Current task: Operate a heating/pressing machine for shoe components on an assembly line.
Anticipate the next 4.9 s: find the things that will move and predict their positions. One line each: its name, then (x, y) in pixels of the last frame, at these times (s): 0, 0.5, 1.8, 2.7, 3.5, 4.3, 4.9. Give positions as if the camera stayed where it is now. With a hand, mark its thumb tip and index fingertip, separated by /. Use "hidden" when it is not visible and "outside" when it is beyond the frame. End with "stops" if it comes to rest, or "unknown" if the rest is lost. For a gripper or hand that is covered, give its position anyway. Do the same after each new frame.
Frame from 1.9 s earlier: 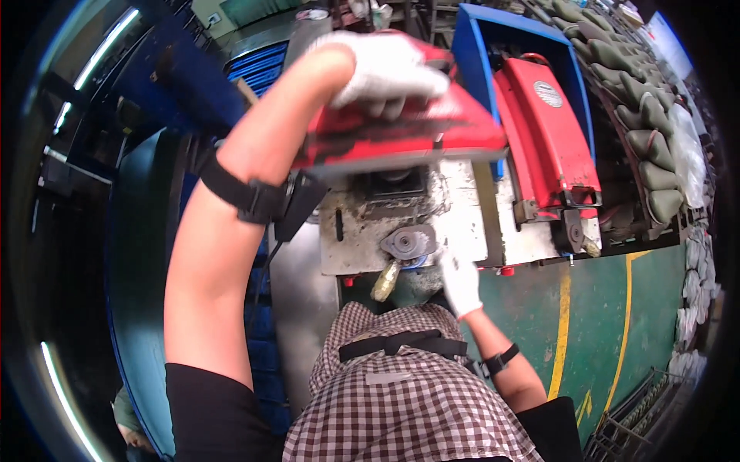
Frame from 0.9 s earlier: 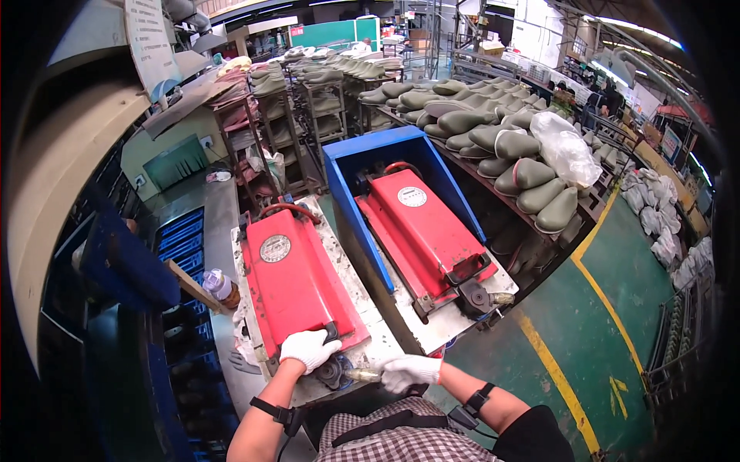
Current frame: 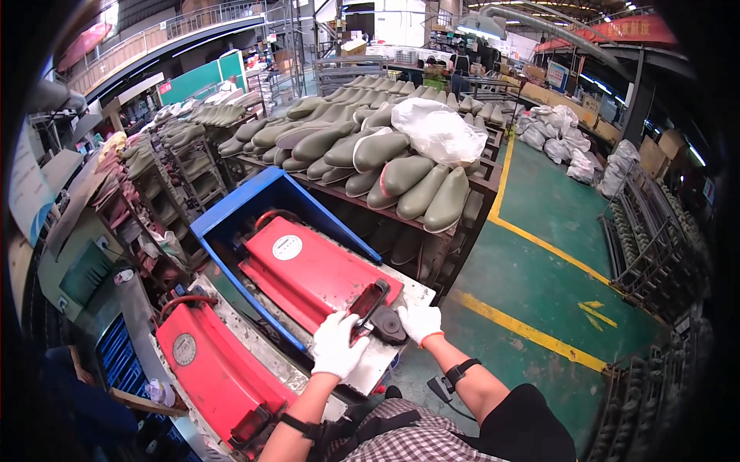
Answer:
red press lid: (314, 275) (318, 270) (299, 176) stops
black shoe on green last: hidden hidden (299, 361) outside outside outside hidden
black shoe on green last: hidden hidden hidden hidden outside outside (326, 298)
left hand: (365, 341)/(354, 318) (369, 331)/(369, 306) (272, 425)/(260, 406) outside outside outside (274, 393)/(222, 362)
right hand: (402, 309)/(408, 299) (395, 345)/(391, 333) (333, 364)/(317, 362) (306, 440)/(290, 441) (306, 436)/(290, 439) outside (337, 316)/(331, 283)

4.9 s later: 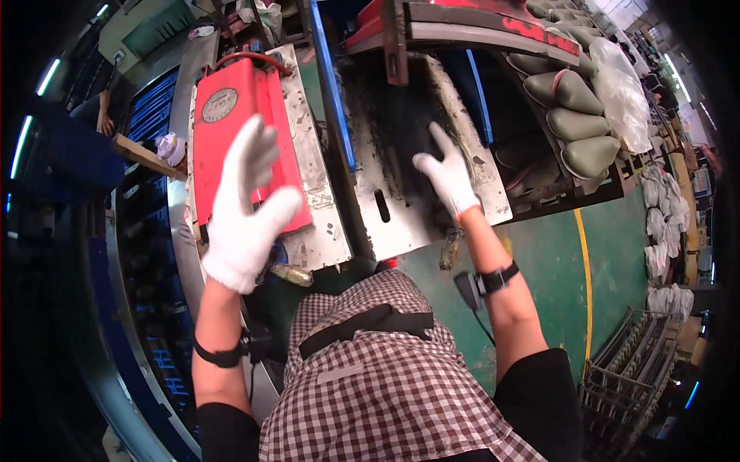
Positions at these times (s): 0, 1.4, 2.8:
red press lid: (462, 25) (429, 95) (415, 106)
left hand: (292, 196)/(254, 124) (448, 157)/(458, 133) (427, 202)/(440, 180)
right hand: (418, 159)/(434, 124) (477, 229)/(471, 227) (527, 225)/(530, 215)

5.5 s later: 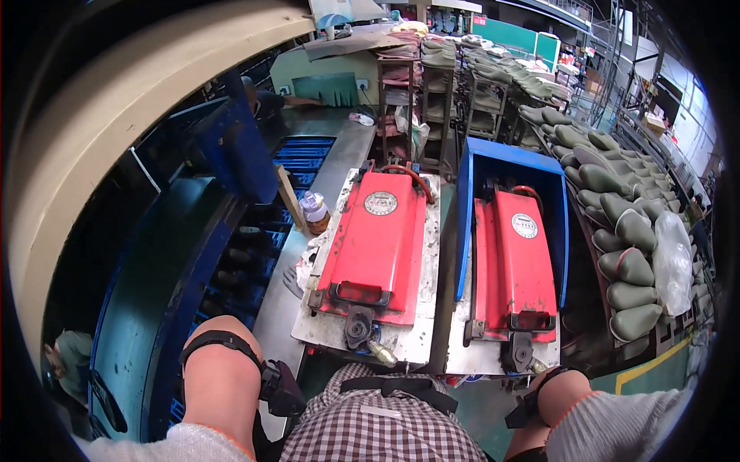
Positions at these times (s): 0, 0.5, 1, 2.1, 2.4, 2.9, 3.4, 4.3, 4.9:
red press lid: (376, 243) (376, 243) (376, 243) (377, 239) (377, 241) (371, 231) (376, 176) (349, 197) (349, 197)
black shoe on green last: hidden hidden hidden hidden hidden hidden hidden (235, 322) (216, 304)

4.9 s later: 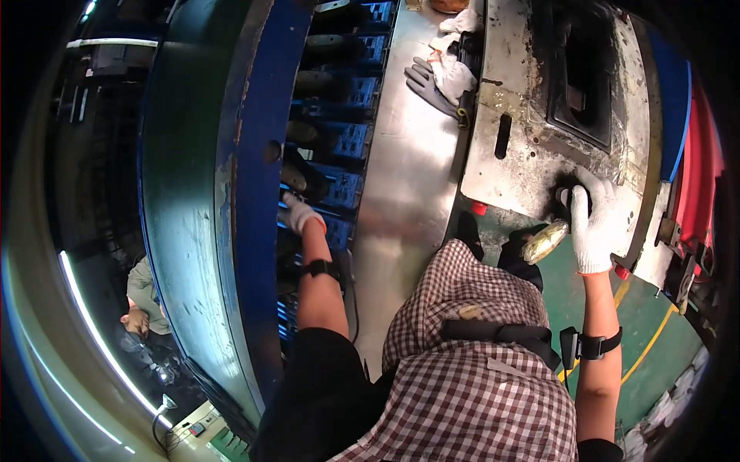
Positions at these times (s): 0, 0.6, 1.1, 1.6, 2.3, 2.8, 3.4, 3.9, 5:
red press lid: hidden hidden hidden hidden hidden (675, 71) (616, 56) (639, 66) hidden
press latch with brass handle: (557, 222) (557, 222) (557, 222) (557, 222) (557, 222) (557, 222) (566, 210) (574, 194) (574, 194)
black shoe on green last: hidden (298, 255) (383, 177) hidden hidden hidden hidden hidden hidden
left hand: (283, 196)/(280, 210) (281, 258)/(288, 247) (371, 241)/(372, 196) unknown
right hand: (580, 189)/(580, 172) (576, 190)/(577, 174) (480, 231)/(481, 159) (579, 78)/(603, 55) (625, 179)/(628, 164) (542, 253)/(524, 233) (538, 246)/(517, 242) (657, 261)/(664, 249) (678, 234)/(686, 224)

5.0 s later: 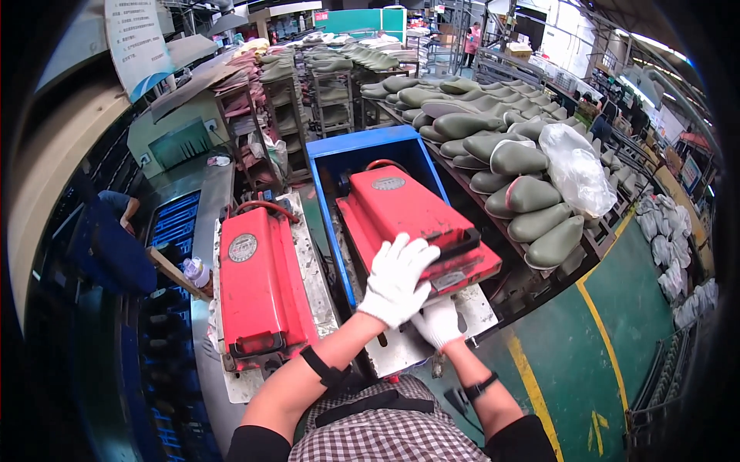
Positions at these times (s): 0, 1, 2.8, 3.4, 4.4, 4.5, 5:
red press lid: (416, 225) (413, 182) (413, 182) (413, 182) (439, 181) (438, 182) (423, 225)
black shoe on green last: hidden (300, 332) (190, 445) hidden hidden hidden hidden
black shoe on green last: hidden hidden outside (209, 411) (404, 259) (402, 257) hidden
left hand: (424, 286)/(432, 250) (278, 372)/(275, 337) outside (214, 453)/(213, 428) (402, 160)/(386, 125) (423, 158)/(418, 127) (428, 251)/(432, 223)
right hand: (409, 312)/(416, 296) (328, 351)/(314, 325) (278, 388)/(268, 379) (257, 398)/(247, 371) (395, 273)/(403, 242) (396, 273)/(404, 242) (476, 313)/(479, 306)

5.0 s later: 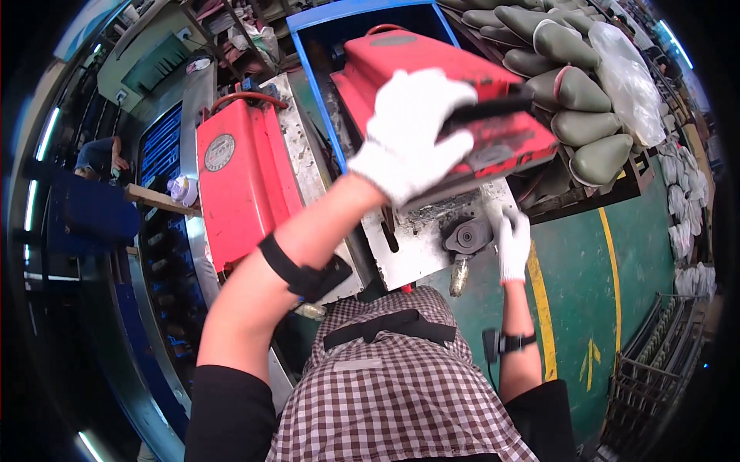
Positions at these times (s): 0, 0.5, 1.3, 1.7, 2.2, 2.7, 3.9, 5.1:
red press lid: (445, 104) (417, 127) (406, 129) stops
press latch with brass handle: (303, 308) (303, 308) (303, 308) (253, 322) (250, 323) (247, 323) (247, 322) (231, 335)
left hand: (456, 140)/(464, 102) (431, 215)/(449, 203) (281, 255)/(275, 245) (298, 262)/(281, 263) (299, 265)/(285, 258) stops
right hand: (503, 218)/(506, 209) (475, 274)/(459, 274) (385, 279)/(382, 280) (299, 307)/(307, 288) (303, 304)/(312, 287) (306, 302)/(315, 289) (303, 304)/(313, 289) (284, 305)/(296, 309)

